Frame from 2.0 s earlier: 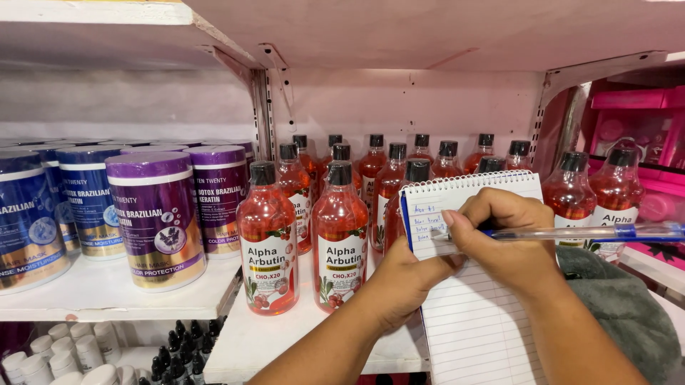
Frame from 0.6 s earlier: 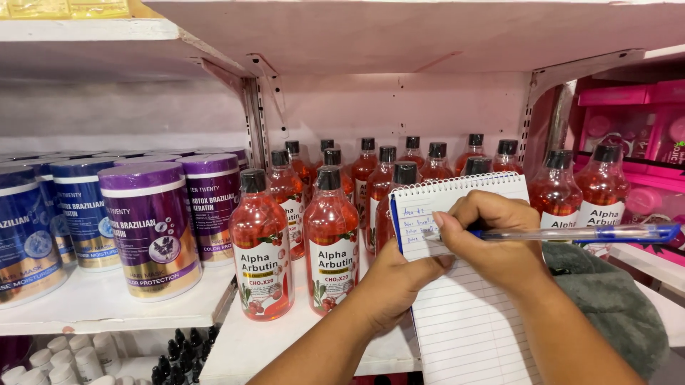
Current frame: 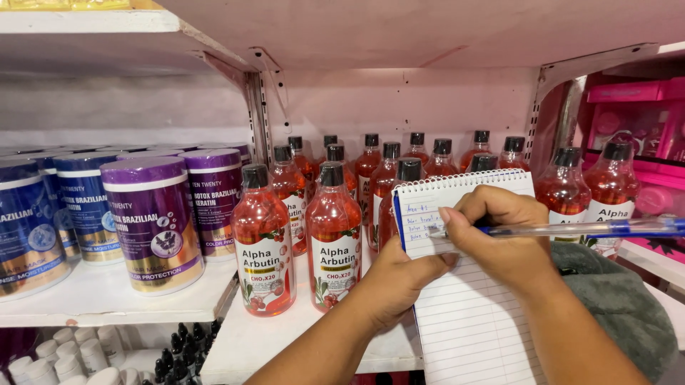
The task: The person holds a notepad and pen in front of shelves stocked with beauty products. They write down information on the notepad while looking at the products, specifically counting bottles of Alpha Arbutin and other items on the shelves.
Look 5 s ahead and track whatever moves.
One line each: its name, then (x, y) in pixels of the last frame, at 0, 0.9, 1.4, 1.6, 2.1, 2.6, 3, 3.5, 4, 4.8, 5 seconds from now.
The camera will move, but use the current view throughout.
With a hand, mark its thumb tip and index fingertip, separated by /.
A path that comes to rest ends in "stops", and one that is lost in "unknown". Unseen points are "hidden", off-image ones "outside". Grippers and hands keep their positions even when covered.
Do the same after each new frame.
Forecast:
right hand: (443, 217)/(460, 230) (441, 216)/(459, 232) (440, 216)/(458, 231) (440, 215)/(458, 231) (444, 218)/(463, 234) (443, 215)/(465, 231) (447, 217)/(464, 230) (452, 216)/(469, 230) (455, 217)/(473, 233) stops

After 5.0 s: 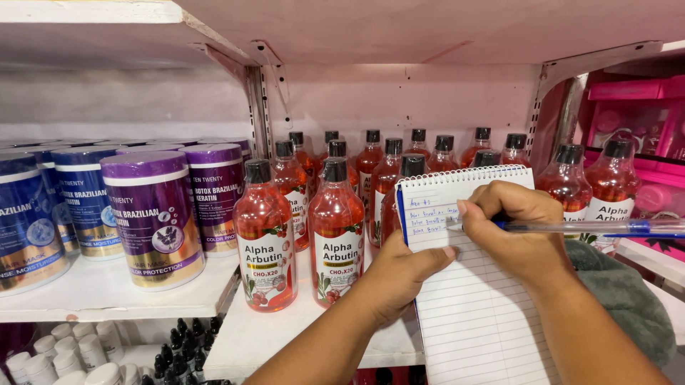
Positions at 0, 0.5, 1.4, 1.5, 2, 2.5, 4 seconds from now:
spiral notepad with lined paper: (477, 287) (478, 289) (480, 243) (476, 246) (475, 250) (470, 255) (472, 263)
blue ballpoint pen: (572, 227) (604, 194) (648, 252) (641, 249) (639, 255) (595, 251) (571, 194)
left hand: (452, 252)/(462, 230) (450, 253)/(460, 232) (428, 236)/(435, 206) (436, 235)/(440, 208) (430, 221)/(443, 210) (432, 223)/(437, 210) (433, 227)/(442, 215)
right hand: (461, 209)/(479, 226) (580, 156)/(558, 198) (540, 208)/(532, 186) (539, 203)/(530, 182) (540, 206)/(529, 189) (523, 205)/(525, 202) (454, 177)/(473, 196)

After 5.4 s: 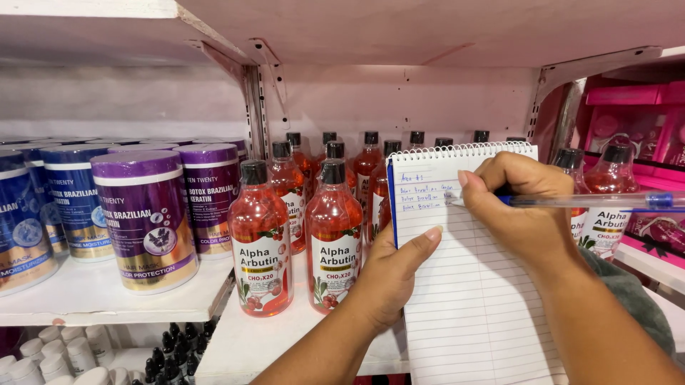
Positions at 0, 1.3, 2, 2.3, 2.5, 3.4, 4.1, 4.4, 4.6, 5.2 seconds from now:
spiral notepad with lined paper: (473, 271) (472, 271) (480, 269) (482, 265) (490, 269) (521, 296) (520, 315) stops
blue ballpoint pen: (576, 200) (578, 203) (653, 218) (664, 298) (668, 298) (656, 297) outside outside outside (678, 267)
left hand: (436, 231)/(444, 212) (435, 231)/(446, 215) (439, 227)/(445, 217) (442, 226)/(447, 214) (448, 229)/(454, 216) (489, 268)/(476, 242) (493, 287)/(479, 265) stops
right hand: (462, 179)/(479, 199) (469, 180)/(485, 199) outside/(638, 216) (635, 223)/(631, 227) (621, 228)/(618, 230) (595, 249)/(595, 216) (648, 205)/(654, 202) (567, 231)/(584, 241) (565, 219)/(588, 251) (551, 220)/(571, 246)

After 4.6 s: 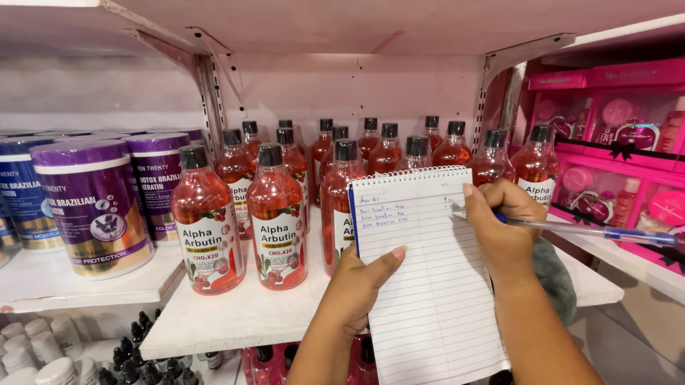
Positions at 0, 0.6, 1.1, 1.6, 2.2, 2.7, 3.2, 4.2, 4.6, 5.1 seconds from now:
spiral notepad with lined paper: (427, 274) (427, 272) (426, 272) (426, 270) (427, 271) (427, 273) (425, 274) (424, 274) (425, 277) (414, 266)
blue ballpoint pen: (562, 227) (551, 224) (551, 222) (560, 221) (555, 220) (556, 223) (554, 227) (535, 234) (534, 227) (566, 222)
right hand: (468, 189)/(485, 216) (459, 191)/(473, 213) (459, 190)/(472, 211) (472, 186)/(484, 211) (462, 192)/(477, 216) (465, 189)/(478, 212) (467, 188)/(480, 215) (527, 171)/(522, 168) (516, 181)/(550, 160) (538, 169)/(553, 154)

